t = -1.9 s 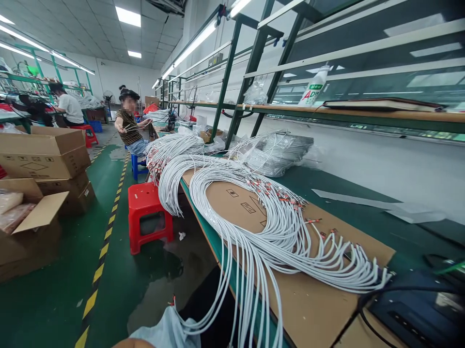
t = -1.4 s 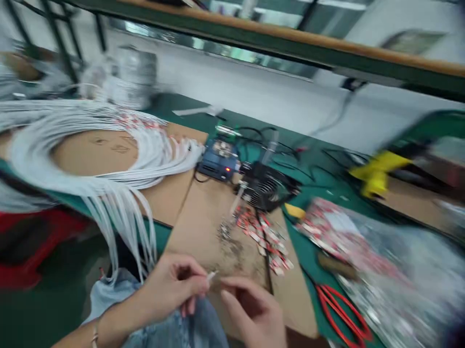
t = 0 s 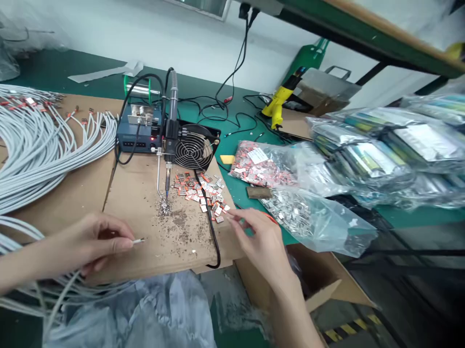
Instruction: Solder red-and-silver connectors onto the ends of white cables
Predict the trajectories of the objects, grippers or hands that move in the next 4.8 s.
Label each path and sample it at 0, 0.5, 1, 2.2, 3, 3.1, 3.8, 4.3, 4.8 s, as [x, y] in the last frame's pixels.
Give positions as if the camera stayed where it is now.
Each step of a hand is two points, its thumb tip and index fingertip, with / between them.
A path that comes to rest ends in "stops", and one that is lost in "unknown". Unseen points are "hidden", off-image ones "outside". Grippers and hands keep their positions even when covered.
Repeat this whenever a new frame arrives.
white cable: [69, 285] [109, 245] [111, 246] [113, 237] stops
red-and-silver connector: [226, 215] [212, 215] [182, 208] [170, 198] stops
left hand: [139, 246]/[130, 259] [162, 208]/[157, 217] [160, 207]/[164, 211] [162, 203]/[160, 212] [163, 203]/[163, 210] stops
right hand: [231, 217]/[225, 216] [216, 217]/[215, 218] [181, 204]/[181, 205] [168, 198]/[171, 199] stops

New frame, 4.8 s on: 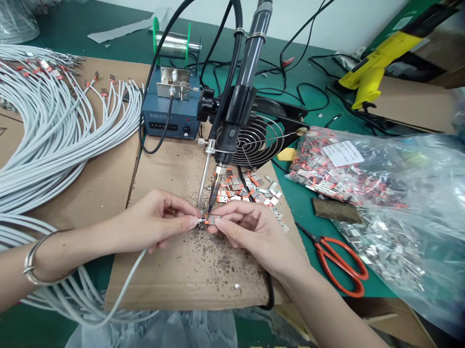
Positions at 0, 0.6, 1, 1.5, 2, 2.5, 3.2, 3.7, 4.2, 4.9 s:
white cable: [132, 273] [132, 272] [131, 273] [132, 274] [133, 272] [138, 274] [135, 281] [138, 277] [142, 273] [142, 273]
red-and-silver connector: [211, 220] [212, 220] [209, 220] [212, 222] [211, 222] [211, 227] [207, 243] [213, 232] [212, 224] [211, 224]
left hand: [201, 221]/[200, 226] [200, 223]/[200, 228] [200, 221]/[200, 228] [201, 223]/[202, 228] [199, 222]/[201, 228] [201, 235]/[199, 238] [204, 244]/[198, 249] [207, 236]/[199, 242] [203, 223]/[195, 233] [203, 224]/[197, 232]
right hand: [211, 220]/[209, 216] [211, 221]/[209, 217] [209, 220]/[209, 217] [212, 222]/[211, 219] [214, 223]/[213, 218] [210, 228]/[209, 228] [211, 241]/[200, 243] [210, 236]/[212, 227] [210, 225]/[209, 220] [213, 226]/[212, 223]

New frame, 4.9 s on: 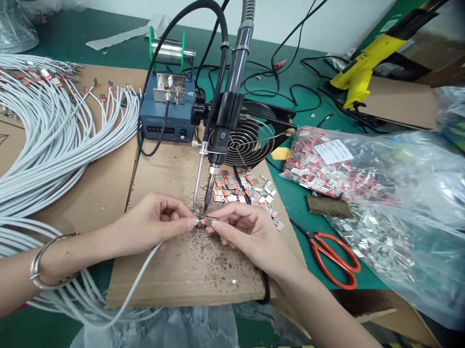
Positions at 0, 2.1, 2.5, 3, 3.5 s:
right hand: [209, 223]/[208, 220] outside/[258, 328] outside outside [225, 347]/outside

